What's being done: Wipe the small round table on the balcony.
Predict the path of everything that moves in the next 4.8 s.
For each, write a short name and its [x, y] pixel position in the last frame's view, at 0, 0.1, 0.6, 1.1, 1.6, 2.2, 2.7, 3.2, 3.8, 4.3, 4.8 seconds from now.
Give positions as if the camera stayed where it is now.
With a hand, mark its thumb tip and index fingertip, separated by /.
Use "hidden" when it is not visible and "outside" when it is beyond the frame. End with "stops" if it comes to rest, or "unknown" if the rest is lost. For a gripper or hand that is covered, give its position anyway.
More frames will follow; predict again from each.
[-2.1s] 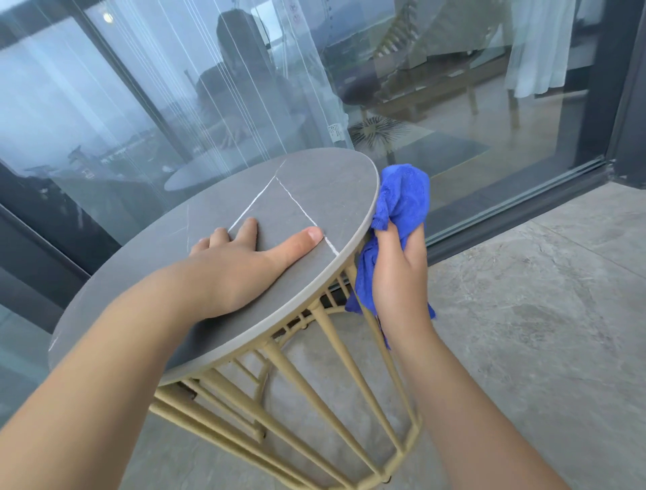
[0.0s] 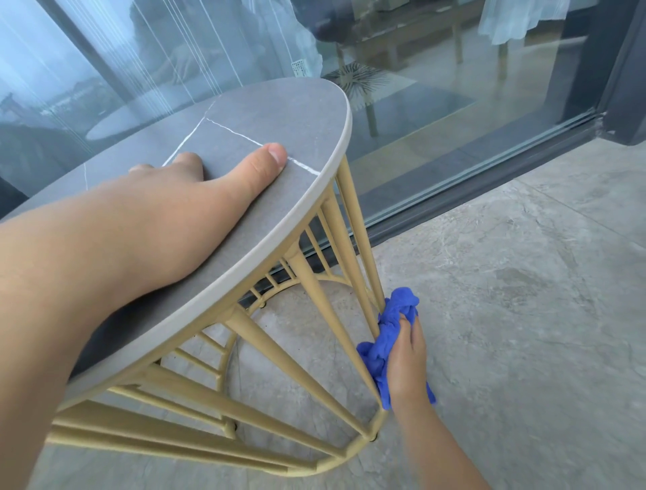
blue cleaning cloth: [388, 338] [394, 354] [385, 329] [357, 254] [340, 240] [339, 238] [384, 193] [420, 181] [388, 234] [405, 306] [414, 350]
small round gray-top table with gold legs: [227, 263] [226, 265] [195, 273] [166, 289] [179, 283] [182, 277] [194, 266] [194, 270] [198, 264] [202, 265] [208, 265]
left hand: [280, 153]/[228, 198] [281, 153]/[225, 197] [268, 141]/[208, 170] [258, 140]/[211, 187] [281, 171]/[223, 179] [201, 280]/[230, 159] [340, 159]/[269, 138] [331, 146]/[272, 129] [323, 139]/[273, 127] [329, 137]/[276, 131] [326, 144]/[282, 131]
right hand: [396, 313]/[386, 305] [403, 323]/[397, 320] [399, 305]/[383, 295] [376, 232]/[356, 223] [340, 216]/[370, 168] [356, 216]/[356, 196] [412, 150]/[390, 176] [494, 140]/[416, 152] [380, 222]/[392, 199] [404, 301]/[413, 281] [407, 339]/[405, 332]

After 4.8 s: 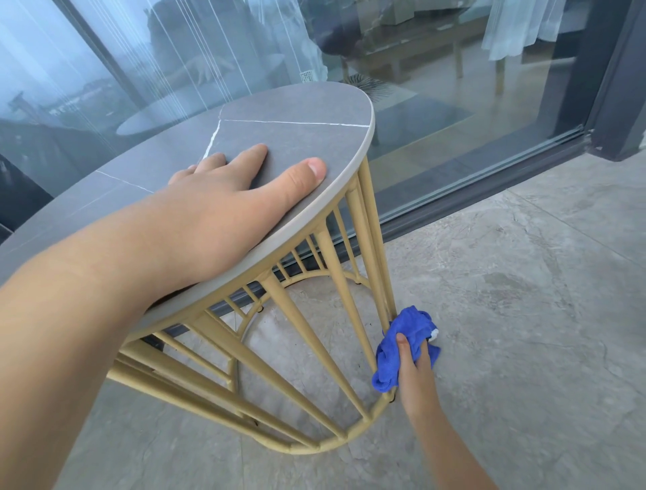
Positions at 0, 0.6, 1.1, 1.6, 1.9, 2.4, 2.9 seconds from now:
blue cleaning cloth: [403, 343] [393, 315] [362, 223] [376, 271] [390, 322] [404, 353] [393, 313]
small round gray-top table with gold legs: [222, 248] [210, 255] [208, 256] [216, 253] [222, 250] [225, 246] [211, 255]
left hand: [322, 151]/[287, 139] [320, 154]/[276, 139] [328, 159]/[275, 143] [323, 156]/[278, 140] [328, 150]/[280, 140] [322, 149]/[285, 153] [322, 157]/[280, 153]
right hand: [396, 333]/[395, 327] [389, 310]/[394, 288] [352, 219]/[378, 178] [355, 279]/[384, 242] [379, 321]/[392, 298] [388, 348]/[389, 355] [390, 316]/[379, 303]

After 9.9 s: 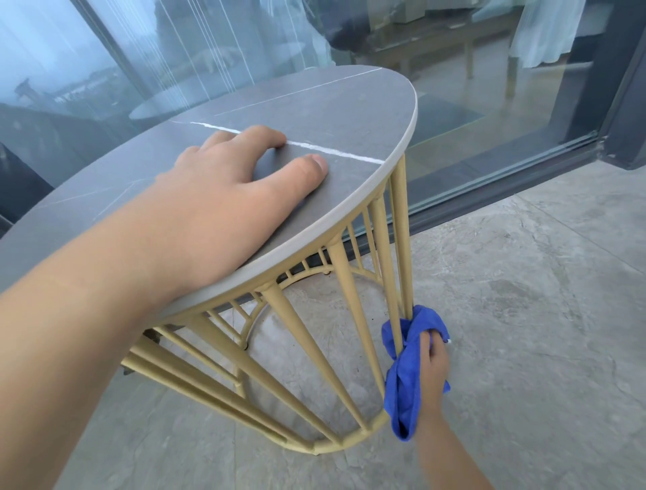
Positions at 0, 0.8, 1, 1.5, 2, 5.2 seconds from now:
blue cleaning cloth: [410, 364] [414, 247] [405, 252] [408, 232] [487, 164] [482, 214]
small round gray-top table with gold legs: [242, 237] [227, 245] [226, 243] [224, 234] [272, 219] [308, 215]
left hand: [328, 145]/[304, 127] [317, 186]/[285, 139] [278, 187]/[252, 141] [300, 169]/[256, 140] [389, 123]/[339, 126] [454, 124]/[370, 108]
right hand: [421, 325]/[407, 339] [438, 227]/[423, 211] [370, 249]/[400, 213] [351, 240]/[391, 211] [452, 172]/[479, 151] [505, 181]/[487, 175]

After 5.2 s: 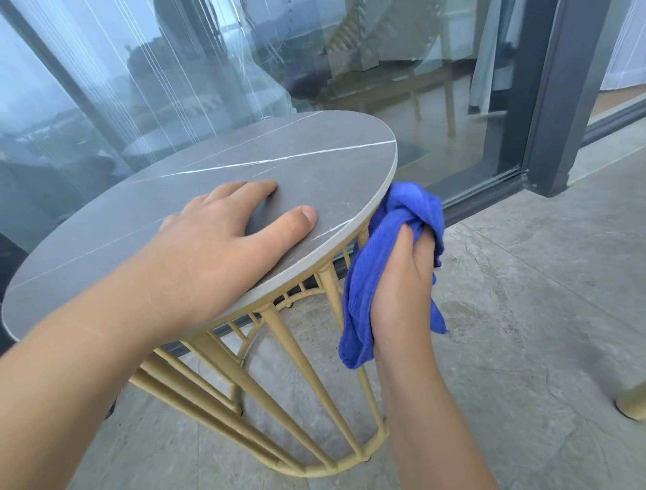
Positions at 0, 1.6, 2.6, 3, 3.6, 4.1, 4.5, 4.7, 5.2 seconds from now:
blue cleaning cloth: [389, 253] [404, 354] [370, 283] [403, 239] [389, 279] [395, 363] [399, 416] [401, 424] [435, 194]
small round gray-top table with gold legs: [234, 265] [242, 261] [237, 265] [236, 262] [236, 271] [236, 265] [235, 267] [235, 268] [190, 195]
left hand: [330, 196]/[289, 173] [313, 201]/[293, 180] [262, 220]/[250, 192] [294, 200]/[253, 189] [299, 199]/[255, 202] [301, 198]/[258, 203] [300, 198]/[259, 202] [301, 196]/[258, 206] [357, 72]/[351, 92]
right hand: [401, 226]/[390, 221] [418, 344]/[402, 345] [355, 281]/[366, 261] [405, 233]/[394, 227] [348, 291]/[365, 281] [356, 375]/[369, 353] [367, 418]/[371, 402] [376, 432]/[391, 408] [423, 173]/[441, 171]

